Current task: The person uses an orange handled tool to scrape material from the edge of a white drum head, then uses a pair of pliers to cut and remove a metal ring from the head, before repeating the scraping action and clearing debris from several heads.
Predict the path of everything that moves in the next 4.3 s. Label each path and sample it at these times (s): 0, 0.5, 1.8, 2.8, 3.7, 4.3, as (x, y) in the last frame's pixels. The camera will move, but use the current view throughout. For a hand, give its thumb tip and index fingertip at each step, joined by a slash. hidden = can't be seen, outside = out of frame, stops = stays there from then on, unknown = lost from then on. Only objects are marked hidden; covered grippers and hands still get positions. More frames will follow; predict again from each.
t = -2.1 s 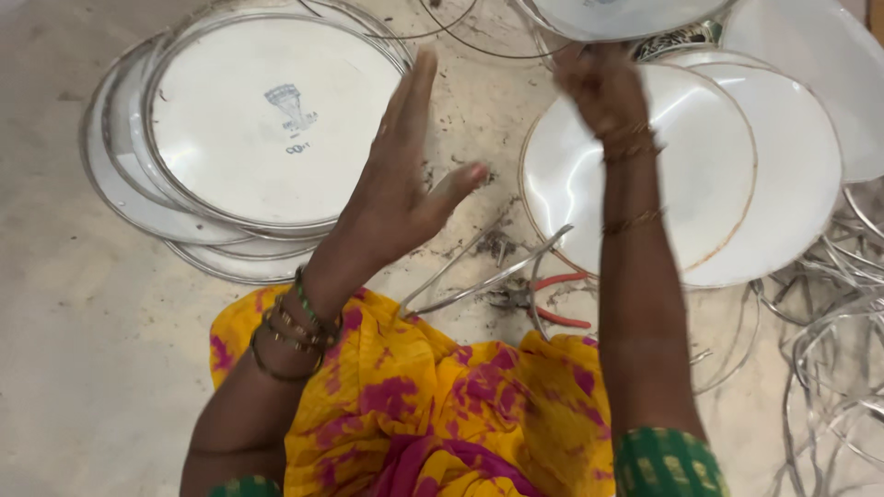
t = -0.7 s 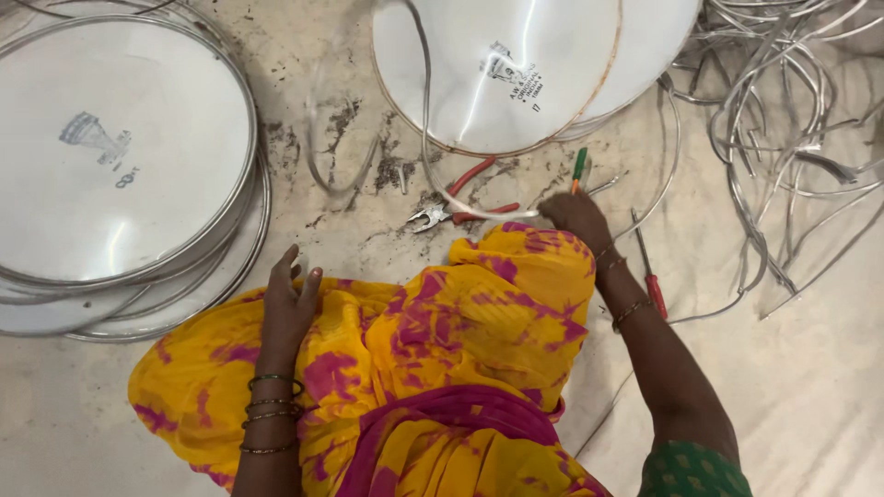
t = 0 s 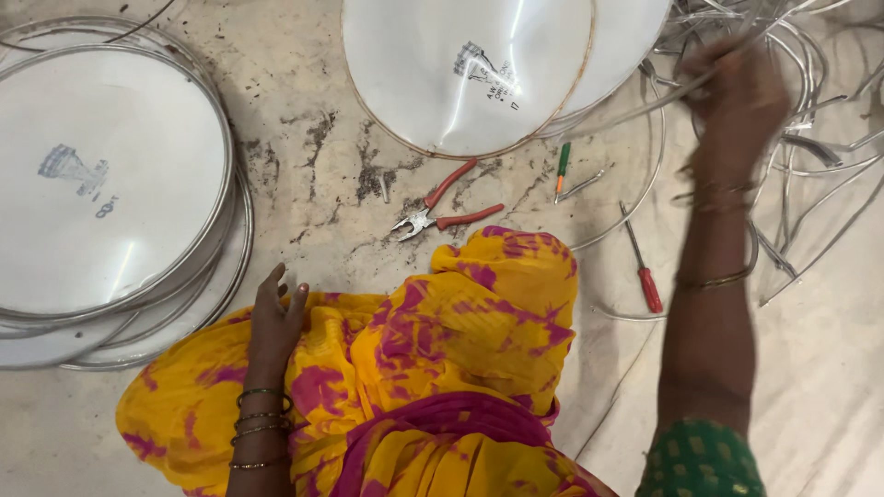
red-handled pliers: (442, 210) (442, 210) (442, 210) (442, 210) (442, 210) (452, 190)
left hand: (306, 286)/(282, 265) (308, 288)/(283, 266) (322, 281)/(298, 259) (316, 284)/(297, 265) (320, 279)/(301, 260) (333, 278)/(317, 259)
right hand: (733, 53)/(709, 55) (821, 55)/(816, 39) outside outside (468, 134)/(463, 126) (474, 213)/(471, 201)

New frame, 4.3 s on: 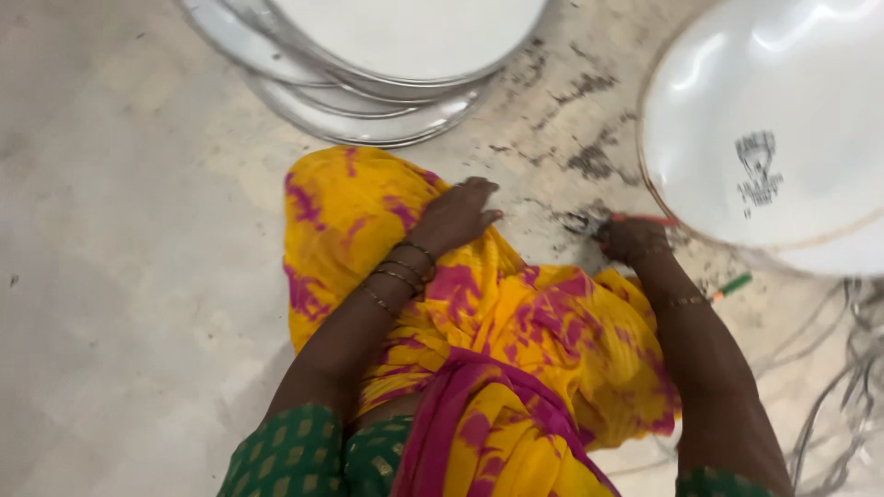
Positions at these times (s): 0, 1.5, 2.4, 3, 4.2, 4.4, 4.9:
red-handled pliers: (619, 224) (536, 212) (545, 204) (573, 199) (705, 228) hidden hidden
white rimmed drum head, A.W. & Sons logo: (407, 30) (407, 30) (415, 6) outside (778, 178) (778, 180) (765, 166)
left hand: (498, 216)/(493, 188) (510, 249)/(518, 240) (293, 17)/(271, 19) outside unknown
right hand: (604, 252)/(605, 240) (514, 234)/(503, 233) (534, 209)/(530, 214) (555, 197)/(552, 199) (757, 187)/(735, 154) (760, 193)/(742, 158) (749, 192)/(736, 155)

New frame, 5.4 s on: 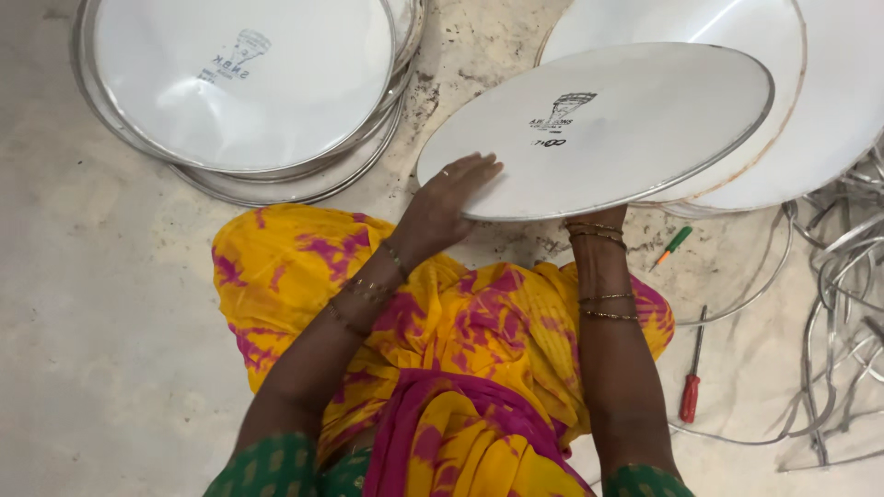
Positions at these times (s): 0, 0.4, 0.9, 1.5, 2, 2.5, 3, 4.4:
red-handled pliers: hidden (624, 162) (596, 160) (593, 154) (601, 154) (602, 155) (623, 151) (617, 147)
white rimmed drum head, A.W. & Sons logo: (597, 131) (442, 59) (380, 91) (427, 120) (434, 114) (442, 87) (440, 75) (435, 101)
left hand: (476, 213)/(499, 164) (344, 80)/(356, 93) (241, 123)/(274, 120) (257, 127)/(294, 130) (223, 151)/(255, 121) (218, 150)/(255, 123) (221, 132)/(276, 94) (206, 155)/(251, 111)
right hand: (614, 158)/(596, 127) (610, 145)/(614, 125) (582, 150)/(570, 141) (570, 160)/(568, 151) (573, 162)/(578, 151) (574, 163)/(579, 153) (587, 156)/(594, 146) (566, 162)/(584, 153)

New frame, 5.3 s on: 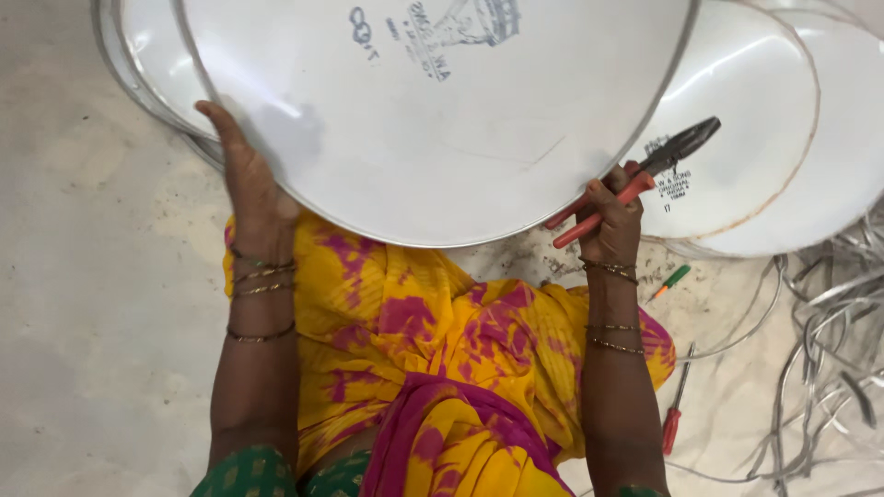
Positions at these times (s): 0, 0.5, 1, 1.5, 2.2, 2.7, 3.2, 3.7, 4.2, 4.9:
red-handled pliers: (638, 181) (636, 176) (652, 176) (690, 173) (687, 177) (689, 183) (714, 197) (720, 206) (716, 202) (708, 197)
white rimmed drum head, A.W. & Sons logo: (435, 90) (378, 100) (405, 111) (443, 110) (441, 155) (494, 95) (591, 72) (598, 82) (593, 89) (509, 123)
left hand: (200, 116)/(245, 86) (138, 142)/(194, 92) (134, 156)/(222, 133) (143, 123)/(230, 118) (147, 78)/(196, 76) (151, 63)/(279, 43) (313, 124)/(414, 101) (519, 217)/(530, 218) (483, 192)/(472, 183) (362, 199)/(366, 210)
right hand: (590, 182)/(600, 167) (590, 183)/(598, 159) (607, 180)/(614, 150) (642, 175)/(650, 149) (651, 188)/(647, 162) (649, 186)/(653, 159) (679, 182)/(679, 164) (688, 187)/(687, 166) (681, 188)/(686, 172) (671, 190)/(677, 178)

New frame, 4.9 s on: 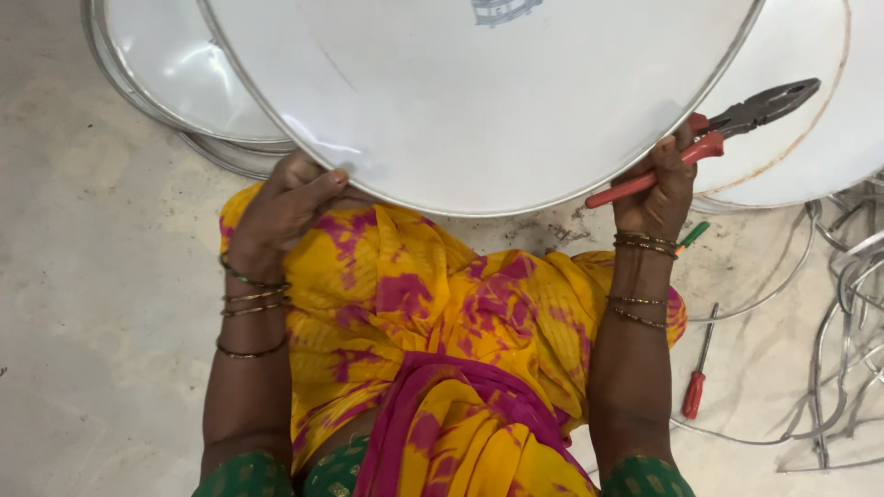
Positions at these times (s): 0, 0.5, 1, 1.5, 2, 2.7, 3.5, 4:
red-handled pliers: (704, 142) (709, 145) (696, 143) (622, 146) (591, 156) (550, 164) (603, 150) (583, 173)
white rimmed drum head, A.W. & Sons logo: (481, 80) (427, 91) (386, 102) (356, 99) (411, 80) (409, 45) (428, 62) (425, 69)
left hand: (338, 173)/(344, 185) (281, 180)/(303, 174) (197, 173)/(214, 161) (109, 49)/(53, 4) (327, 142)/(341, 131) (196, 129)/(252, 101) (169, 134)/(222, 110) (172, 123)/(229, 100)
right hand: (664, 138)/(671, 126) (676, 140)/(673, 125) (677, 142)/(655, 130) (584, 151)/(592, 148) (561, 152)/(569, 153) (510, 181)/(509, 169) (565, 157)/(567, 137) (559, 154)/(559, 154)

